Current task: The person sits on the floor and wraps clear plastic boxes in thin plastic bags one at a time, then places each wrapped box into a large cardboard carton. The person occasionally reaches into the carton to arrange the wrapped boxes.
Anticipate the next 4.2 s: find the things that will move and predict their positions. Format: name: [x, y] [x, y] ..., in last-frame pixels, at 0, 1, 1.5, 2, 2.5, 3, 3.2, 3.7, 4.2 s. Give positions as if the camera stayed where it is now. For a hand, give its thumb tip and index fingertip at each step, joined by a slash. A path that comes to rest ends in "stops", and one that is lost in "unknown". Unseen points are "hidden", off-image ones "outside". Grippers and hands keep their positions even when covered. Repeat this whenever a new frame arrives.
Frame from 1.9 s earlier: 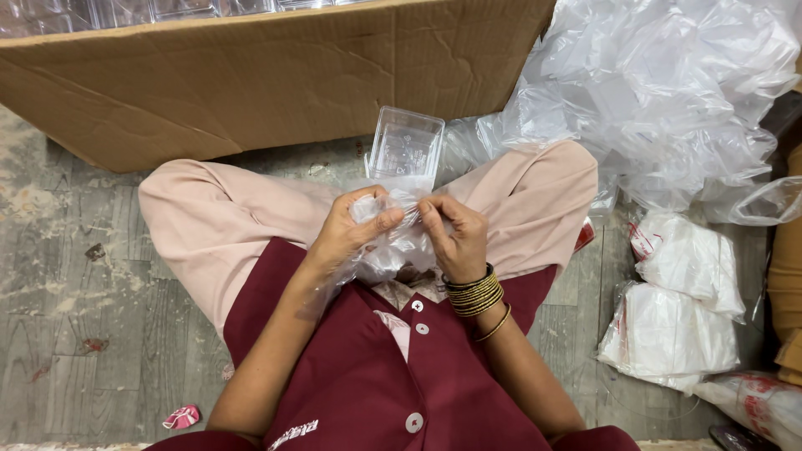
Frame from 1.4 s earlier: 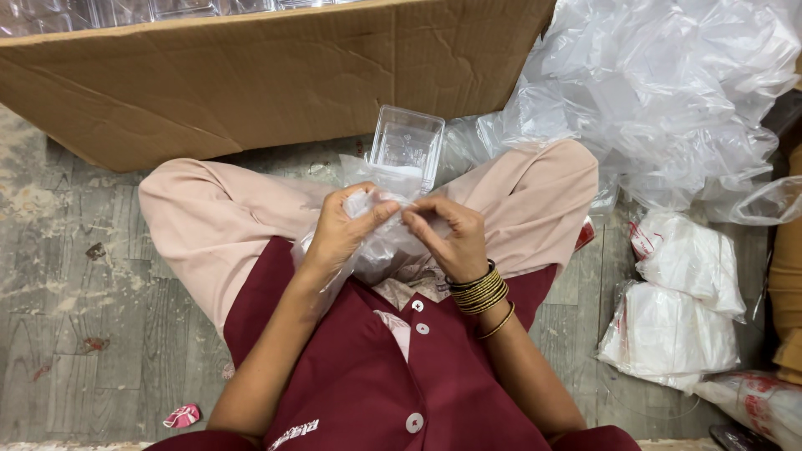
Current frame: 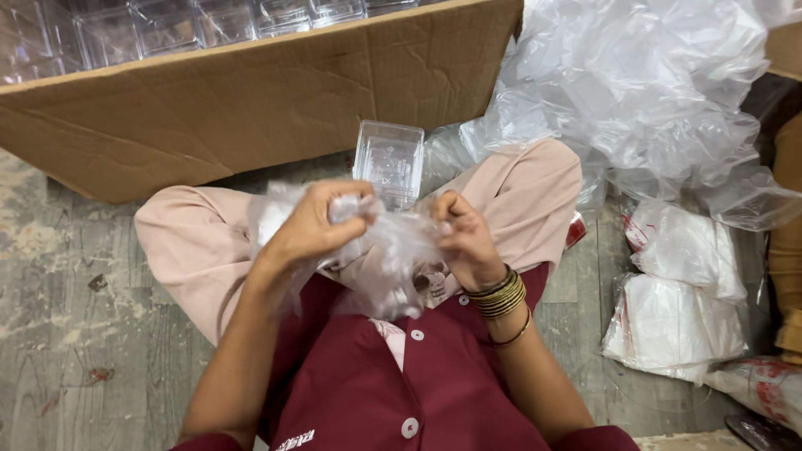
bundle of thin plastic bags: [286, 219] [225, 135] [293, 171] [338, 177] [334, 234] [321, 222] [315, 213] [341, 232] [307, 265]
clear plastic box: [388, 160] [393, 147] [405, 159] [409, 171] [398, 176] [410, 197] [406, 210] [416, 310] outside
thin clear plastic bag: [395, 257] [360, 180] [389, 178] [401, 181] [391, 198] [400, 217] [398, 226] [418, 294] outside
left hand: [363, 219]/[373, 210] [358, 155]/[382, 100] [383, 141]/[390, 118] [392, 125]/[406, 133] [363, 164]/[367, 168] [386, 164]/[383, 183] [393, 167]/[394, 173] [408, 183]/[408, 167] [353, 211]/[364, 220]
right hand: [435, 228]/[441, 208] [413, 184]/[423, 143] [440, 157]/[440, 148] [438, 164]/[432, 133] [424, 179]/[423, 128] [444, 174]/[422, 154] [450, 186]/[429, 169] [438, 251]/[417, 245] [727, 11]/[734, 5]

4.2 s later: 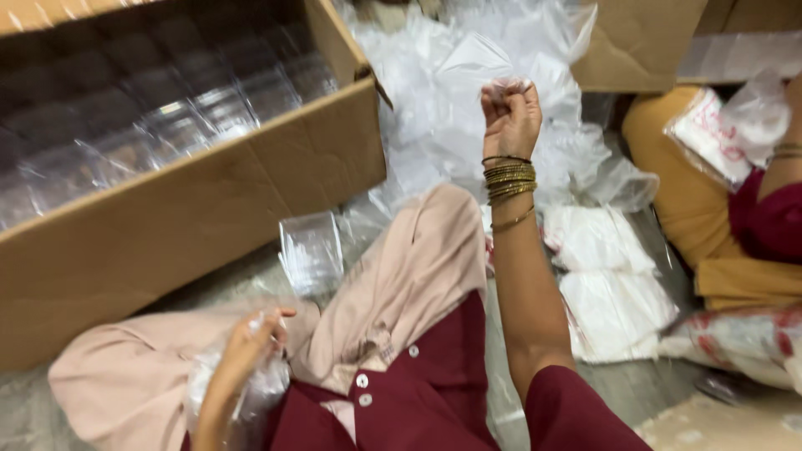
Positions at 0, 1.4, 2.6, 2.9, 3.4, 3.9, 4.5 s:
bundle of thin plastic bags: [238, 382] [296, 342] [287, 328] [297, 329] [302, 340] [295, 342] [297, 336]
clear plastic box: [311, 248] [327, 245] [326, 245] [294, 247] stops
thin clear plastic bag: hidden hidden hidden hidden [331, 299] [327, 324] [324, 310]
left hand: [275, 312]/[291, 316] [276, 286]/[289, 279] [263, 283]/[268, 273] [281, 294]/[290, 277] [299, 292]/[305, 284] [317, 290]/[321, 291] [305, 288]/[313, 287]
right hand: [509, 83]/[510, 79] [334, 260]/[345, 226] [343, 234]/[351, 205] [342, 283]/[345, 234] [351, 271]/[350, 272] [330, 298]/[338, 289] [332, 279]/[328, 286]

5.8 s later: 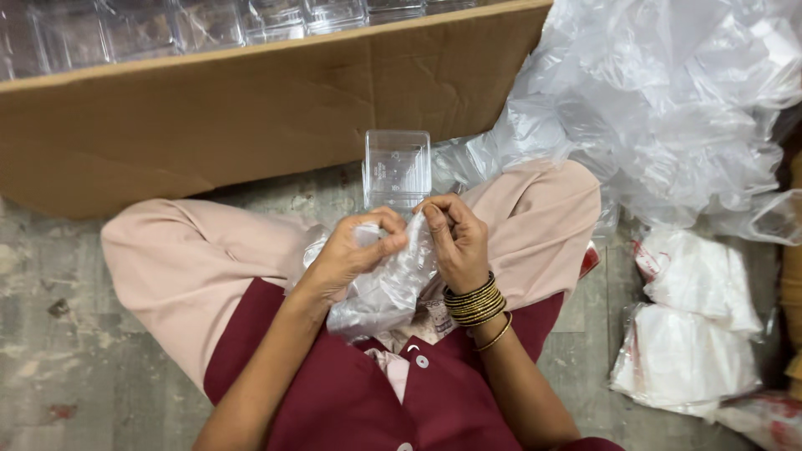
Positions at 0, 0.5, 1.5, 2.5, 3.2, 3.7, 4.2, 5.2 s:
bundle of thin plastic bags: [363, 286] [351, 283] [331, 251] [268, 197] [324, 236] [312, 208] [297, 232] [349, 224]
clear plastic box: [399, 168] [399, 168] [399, 168] [392, 168] [400, 187] [394, 223] [389, 233] [595, 83]
thin clear plastic bag: [403, 261] [399, 248] [378, 247] [376, 206] [390, 212] [381, 247] [359, 249] [602, 85]
left hand: [405, 238]/[400, 243] [393, 242]/[397, 226] [375, 227]/[371, 227] [393, 170]/[382, 125] [382, 171]/[388, 153] [371, 199]/[367, 199] [382, 207]/[398, 195] [349, 197]/[355, 179]
right hand: [430, 208]/[423, 211] [426, 208]/[417, 213] [430, 223]/[441, 200] [412, 210]/[420, 186] [425, 203]/[437, 152] [430, 211]/[412, 182] [425, 219]/[414, 205] [745, 66]/[723, 67]

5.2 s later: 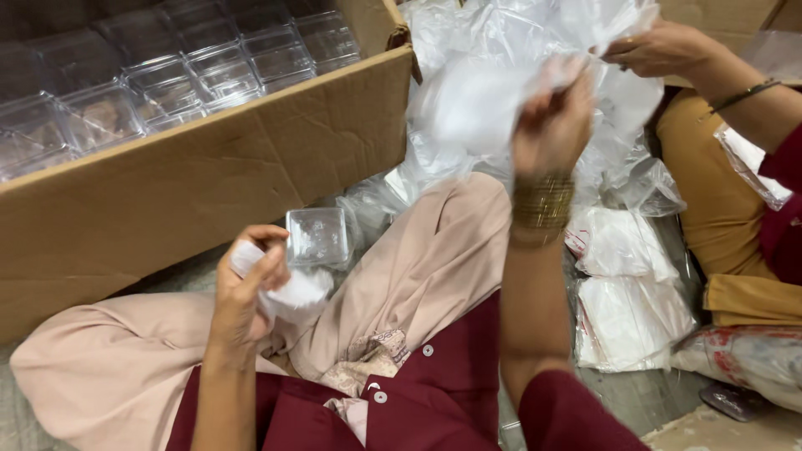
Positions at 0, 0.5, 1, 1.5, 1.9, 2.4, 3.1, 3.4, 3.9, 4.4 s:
bundle of thin plastic bags: [286, 282] [295, 274] [306, 266] [309, 279] [306, 280] [307, 285] [304, 310] [302, 308] [244, 308] [271, 300]
clear plastic box: [317, 238] [317, 238] [317, 238] [317, 238] [317, 238] [317, 238] [317, 238] [317, 238] [313, 227] [294, 257]
thin clear plastic bag: hidden hidden hidden hidden hidden hidden [324, 268] [333, 271] [321, 265] [294, 278]
left hand: [279, 256]/[283, 237] [275, 269]/[266, 226] [278, 242]/[291, 246] [295, 244]/[291, 238] [289, 241]/[293, 247] [296, 251]/[298, 246] [294, 257]/[307, 264] [312, 270]/[310, 259] [314, 241]/[279, 217] [266, 231]/[279, 231]
right hand: [581, 71]/[566, 76] [336, 258]/[341, 189] [322, 256]/[334, 257] [322, 240]/[324, 250] [317, 247]/[316, 253] [315, 250]/[318, 251] [352, 237]/[351, 246] [359, 265]/[356, 233] [352, 242]/[340, 220] [336, 250]/[313, 221]

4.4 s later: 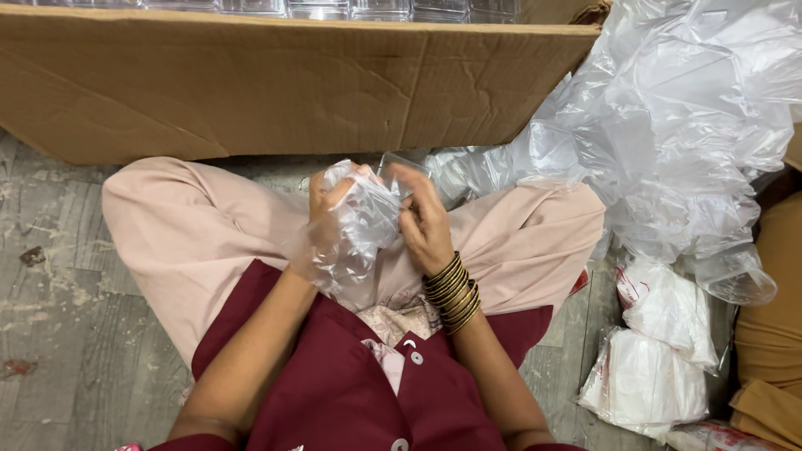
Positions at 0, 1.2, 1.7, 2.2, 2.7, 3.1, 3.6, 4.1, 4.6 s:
bundle of thin plastic bags: [336, 238] [377, 215] [378, 211] [377, 215] [373, 218] [374, 217] [371, 217] [357, 234] [329, 217]
clear plastic box: [373, 207] [677, 84] hidden hidden hidden hidden hidden hidden hidden
thin clear plastic bag: [363, 225] [672, 88] hidden hidden hidden hidden hidden hidden hidden
left hand: [357, 171]/[367, 175] [367, 182]/[386, 174] [383, 183]/[381, 167] [379, 174]/[381, 176] [379, 176]/[377, 174] [377, 174]/[377, 181] [378, 179]/[380, 180] [393, 208]/[394, 204] [394, 180]/[382, 147]
right hand: [409, 215]/[400, 179] [682, 88]/[743, 69] [401, 186]/[398, 188] [392, 193]/[397, 198] [394, 190]/[393, 196] [400, 186]/[396, 185] [395, 189]/[397, 187] [433, 209]/[443, 184] [427, 205]/[434, 177]

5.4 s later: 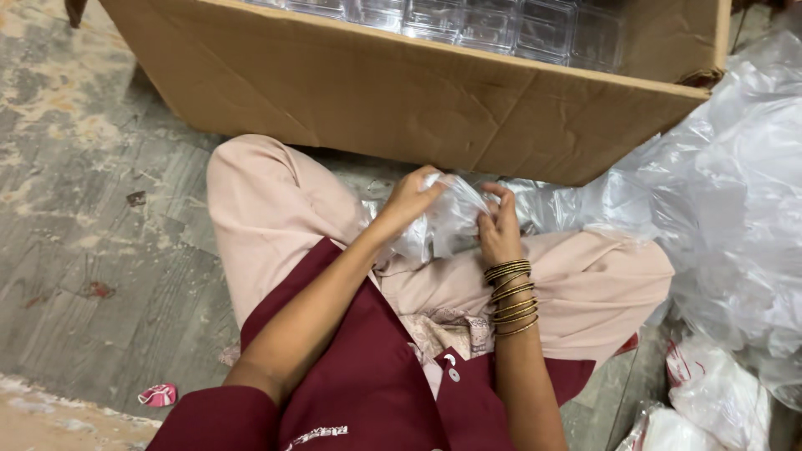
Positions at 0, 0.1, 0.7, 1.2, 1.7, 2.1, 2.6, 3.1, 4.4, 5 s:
bundle of thin plastic bags: [395, 236] [410, 224] [401, 207] [434, 219] [436, 216] [439, 217] [439, 217] [439, 218] [451, 220] [432, 253]
clear plastic box: [456, 207] [449, 206] [444, 217] outside hidden hidden hidden hidden hidden hidden
thin clear plastic bag: [451, 215] [443, 214] [430, 217] [801, 124] hidden hidden hidden hidden hidden hidden
thin clear plastic bag: hidden hidden hidden hidden hidden hidden hidden hidden [470, 206] [447, 258]
left hand: [452, 177]/[452, 178] [452, 171]/[448, 183] [440, 192]/[444, 192] [442, 190]/[460, 191] [454, 189]/[452, 180] [456, 186]/[455, 184] [454, 182]/[452, 181] [453, 184]/[454, 180] [467, 188]/[468, 188] [468, 218]/[477, 217]
right hand: [480, 213]/[484, 189] [482, 213]/[487, 178] [465, 218]/[453, 211] [769, 118]/[772, 110] [460, 217]/[472, 196] [461, 198]/[463, 203] [472, 195]/[468, 199] [470, 193]/[467, 194] [485, 197]/[483, 194] [528, 202]/[520, 203]

